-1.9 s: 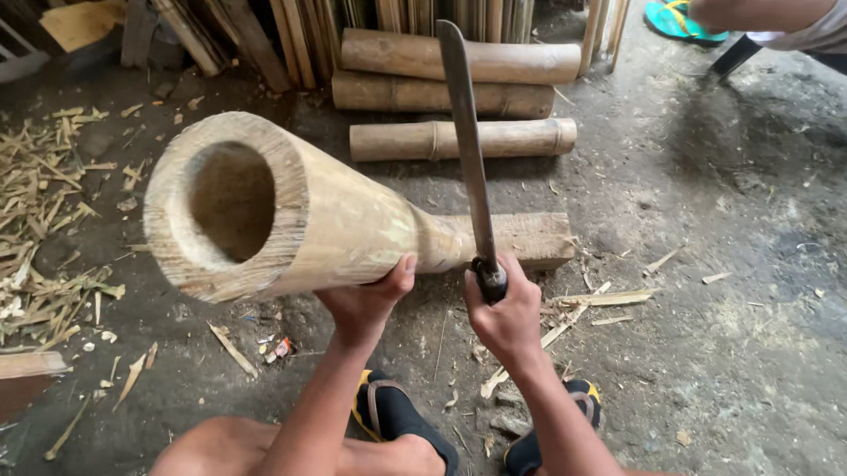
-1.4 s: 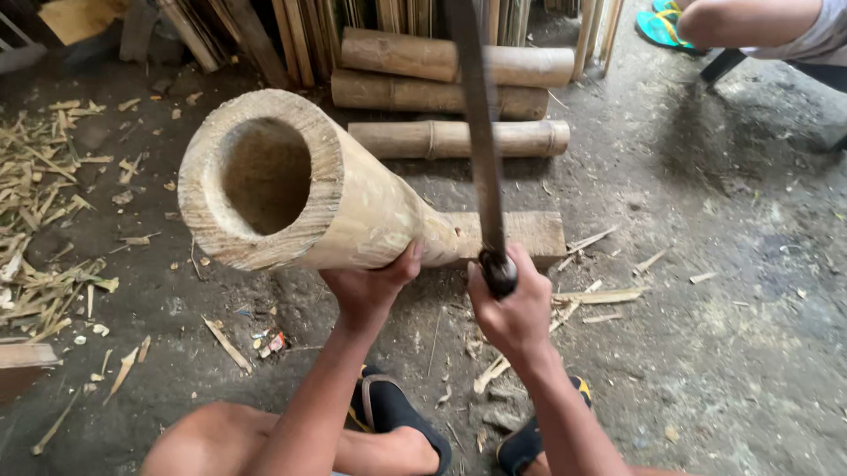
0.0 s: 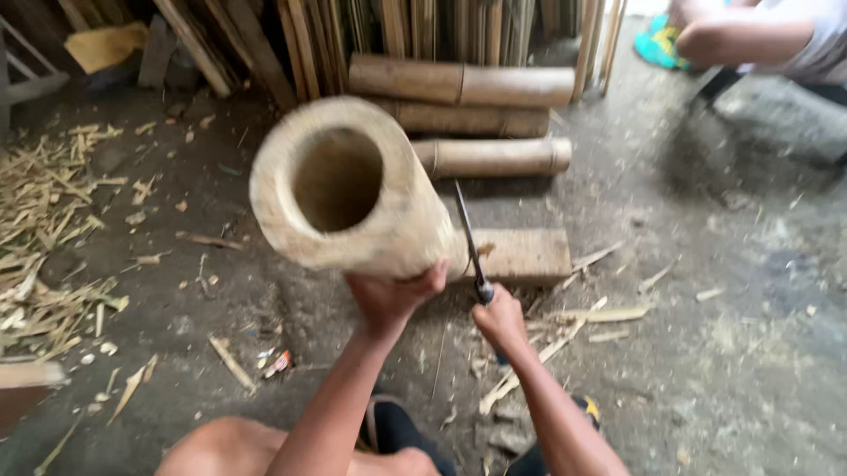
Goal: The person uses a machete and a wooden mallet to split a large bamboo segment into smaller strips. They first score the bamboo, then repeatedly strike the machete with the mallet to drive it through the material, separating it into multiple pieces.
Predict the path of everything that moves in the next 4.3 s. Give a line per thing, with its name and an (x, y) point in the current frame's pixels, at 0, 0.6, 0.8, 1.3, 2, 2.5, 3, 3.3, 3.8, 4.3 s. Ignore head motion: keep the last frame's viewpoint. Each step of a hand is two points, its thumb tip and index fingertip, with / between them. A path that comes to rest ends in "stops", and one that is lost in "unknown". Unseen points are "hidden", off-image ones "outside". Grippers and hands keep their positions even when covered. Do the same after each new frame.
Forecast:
large pale bamboo segment: (390, 218) (346, 206) (373, 215) (383, 198) (365, 207) (358, 207) (361, 202) (379, 214) (382, 214) (350, 216)
machete with dark handle: (474, 258) (463, 231) (484, 160) (517, 154) (458, 218) (459, 218) (478, 176) (459, 198) (453, 216) (480, 263)
left hand: (445, 257)/(403, 217) (415, 239)/(366, 208) (431, 241)/(382, 212) (440, 233)/(378, 200) (431, 240)/(358, 207) (426, 240)/(367, 207) (428, 234)/(381, 202) (432, 240)/(391, 206) (440, 243)/(404, 215) (419, 240)/(369, 213)
right hand: (478, 291)/(485, 281) (479, 299)/(482, 288) (464, 275)/(473, 270) (476, 270)/(485, 272) (464, 285)/(468, 277) (460, 275)/(465, 271) (469, 268)/(474, 263) (467, 280)/(473, 274) (462, 283)/(469, 278) (486, 303)/(491, 295)

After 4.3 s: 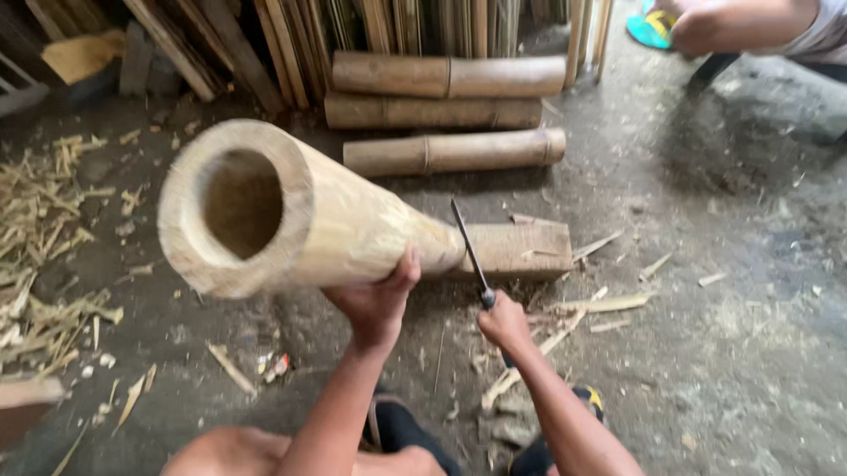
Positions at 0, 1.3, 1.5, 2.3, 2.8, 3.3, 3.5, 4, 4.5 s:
large pale bamboo segment: (337, 227) (320, 204) (304, 232) (285, 257) (288, 244) (283, 234) (291, 221) (278, 229) (263, 256)
machete with dark handle: (474, 264) (470, 274) (449, 250) (380, 224) (367, 223) (374, 217) (463, 264) (457, 259) (433, 231)
left hand: (411, 250)/(358, 223) (377, 248)/(323, 202) (351, 256)/(276, 214) (316, 290)/(214, 267) (333, 263)/(238, 251) (323, 252)/(227, 249) (325, 239)/(210, 245) (298, 282)/(228, 224) (287, 291)/(218, 253)
right hand: (480, 305)/(485, 296) (477, 328)/(480, 328) (470, 317)/(474, 305) (435, 313)/(439, 298) (429, 319)/(430, 305) (424, 326)/(430, 310) (456, 311)/(462, 303) (462, 313)/(470, 307) (445, 297)/(450, 292)

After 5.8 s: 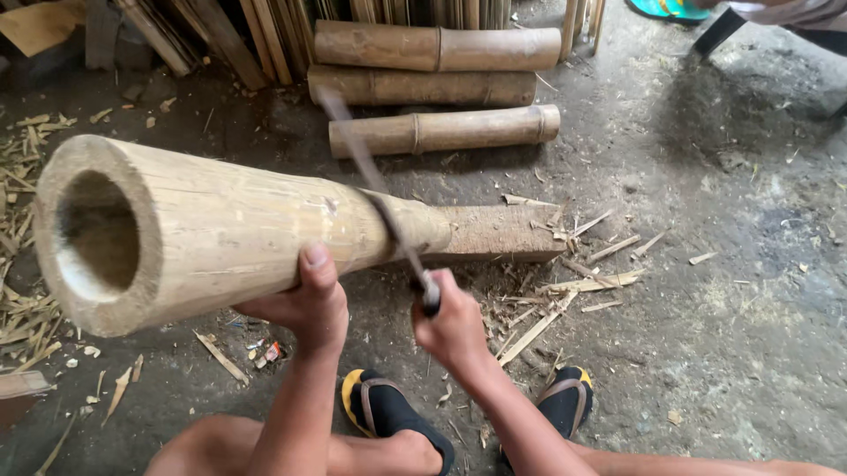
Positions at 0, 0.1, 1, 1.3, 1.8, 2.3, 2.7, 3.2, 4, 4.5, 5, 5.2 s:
large pale bamboo segment: (265, 231) (266, 233) (284, 198) (291, 188) (264, 244) (259, 240) (275, 232) (265, 221) (258, 215) (257, 216) (250, 212) (252, 220)
machete with dark handle: (384, 205) (454, 239) (464, 244) (483, 271) (440, 235) (460, 236) (403, 205) (396, 200) (437, 211) (444, 224) (425, 215) (389, 214)
left hand: (309, 257)/(211, 249) (308, 252)/(214, 246) (305, 227)/(214, 226) (317, 237)/(257, 179) (297, 284)/(207, 250) (293, 278)/(206, 255) (329, 265)/(223, 248) (323, 253)/(249, 226) (305, 231)/(209, 247) (306, 231)/(199, 245) (303, 213)/(183, 255) (305, 230)/(193, 258)
right hand: (427, 299)/(434, 285) (444, 288)/(453, 277) (465, 311)/(469, 310) (489, 322)/(494, 315) (442, 301)/(443, 292) (457, 290)/(463, 280) (431, 299)/(438, 289) (438, 295)/(444, 283) (438, 280)/(445, 269) (451, 280)/(461, 275) (426, 293)/(435, 283) (419, 309)/(425, 295)

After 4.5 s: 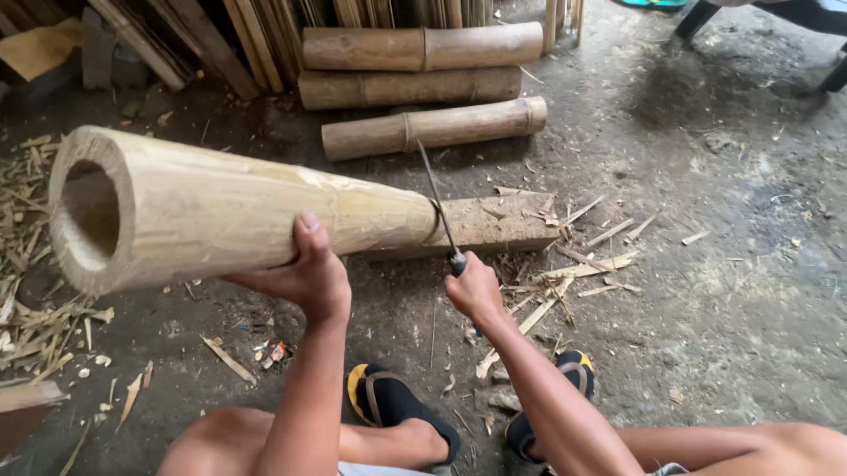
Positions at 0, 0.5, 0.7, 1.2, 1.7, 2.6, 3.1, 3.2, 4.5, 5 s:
large pale bamboo segment: (258, 214) (251, 209) (254, 217) (272, 209) (272, 214) (285, 202) (309, 177) (316, 168) (254, 230) (258, 227)
machete with dark handle: (442, 218) (424, 210) (388, 210) (460, 245) (477, 255) (441, 254) (483, 266) (468, 247) (425, 236) (423, 230)
left hand: (307, 227)/(203, 245) (303, 208)/(188, 253) (305, 225)/(197, 257) (314, 219)/(202, 246) (305, 235)/(223, 212) (327, 215)/(222, 222) (321, 229)/(264, 175) (337, 244)/(246, 178) (288, 263)/(202, 233) (296, 252)/(212, 247)
right hand: (452, 273)/(462, 268) (427, 286)/(436, 276) (421, 302)/(427, 288) (471, 305)/(477, 298) (488, 301)/(494, 297) (445, 312)/(453, 304) (477, 321)/(479, 314) (469, 306)/(475, 298) (441, 296)/(439, 284) (434, 289)/(440, 281)

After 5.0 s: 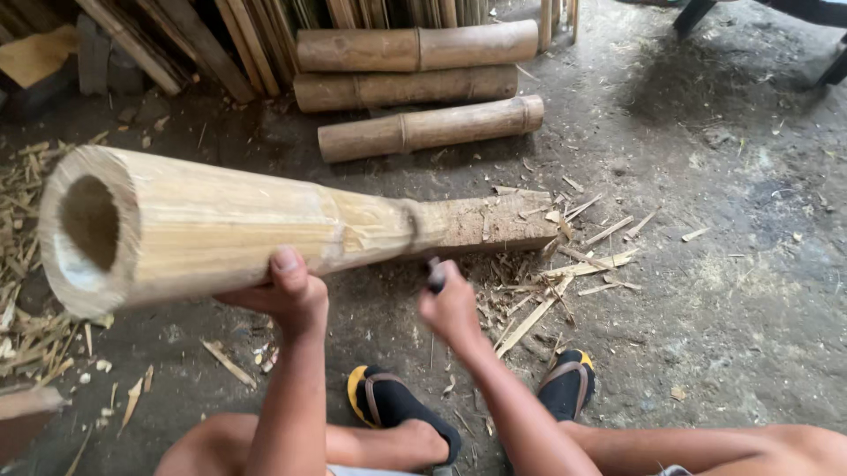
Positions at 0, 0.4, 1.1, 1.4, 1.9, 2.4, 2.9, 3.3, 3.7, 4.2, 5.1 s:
large pale bamboo segment: (251, 231) (267, 222) (257, 215) (277, 213) (266, 249) (263, 237) (245, 238) (248, 235) (244, 224) (254, 230) (252, 219)
machete with dark handle: (418, 231) (389, 208) (465, 248) (518, 251) (355, 216) (368, 214) (372, 213) (367, 215) (417, 216) (438, 235) (461, 246)
left hand: (289, 255)/(206, 252) (306, 245)/(209, 247) (293, 238)/(201, 240) (284, 259)/(211, 209) (274, 304)/(223, 222) (267, 292)/(231, 209) (247, 292)/(208, 213) (264, 278)/(167, 238) (258, 261)/(166, 233) (249, 254)/(195, 226) (240, 257)/(205, 222)
right hand: (431, 290)/(436, 282) (424, 301)/(429, 289) (477, 302)/(480, 297) (507, 301)/(517, 298) (424, 306)/(428, 286) (428, 311)/(430, 297) (426, 306)/(428, 296) (420, 307)/(421, 294) (432, 295)/(435, 291) (460, 300)/(460, 289) (470, 295)/(477, 288)

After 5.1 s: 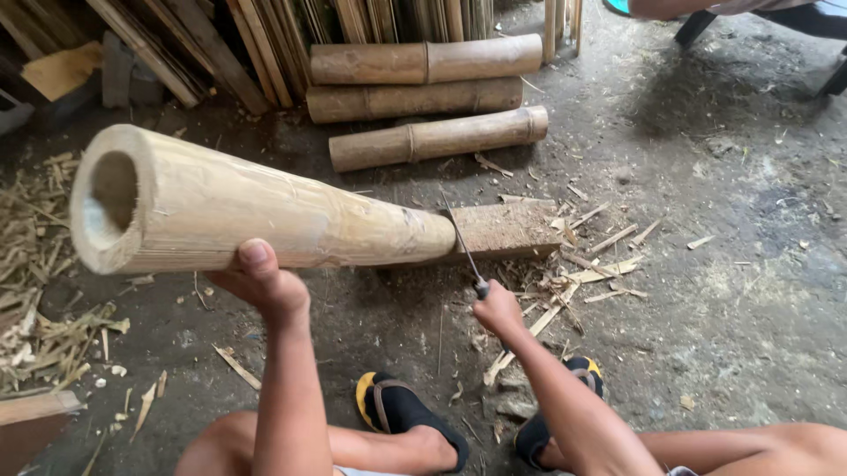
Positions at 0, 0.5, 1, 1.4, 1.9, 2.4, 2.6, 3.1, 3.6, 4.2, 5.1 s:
large pale bamboo segment: (271, 218) (269, 240) (278, 232) (293, 233) (322, 177) (403, 202) (421, 251) (403, 294) (357, 262) (349, 251) (305, 138)
machete with dark handle: (467, 251) (434, 263) (442, 271) (399, 227) (477, 271) (487, 250) (485, 240) (457, 236) (442, 242) (405, 227) (478, 271)
left hand: (261, 252)/(227, 221) (271, 281)/(197, 248) (292, 270)/(221, 239) (294, 287)/(252, 194) (404, 249)/(337, 197) (412, 215)/(403, 200) (415, 217)/(424, 235) (408, 232)/(433, 252) (293, 223)/(370, 223) (277, 222)/(361, 215) (358, 174)/(321, 129)
right hand: (476, 300)/(483, 293) (439, 299)/(445, 286) (449, 308)/(451, 297) (445, 325)/(447, 311) (487, 322)/(493, 317) (487, 310)/(495, 311) (489, 307)/(498, 303) (483, 306)/(493, 293) (466, 317)/(475, 310) (447, 322)/(452, 309) (489, 315)/(497, 310)

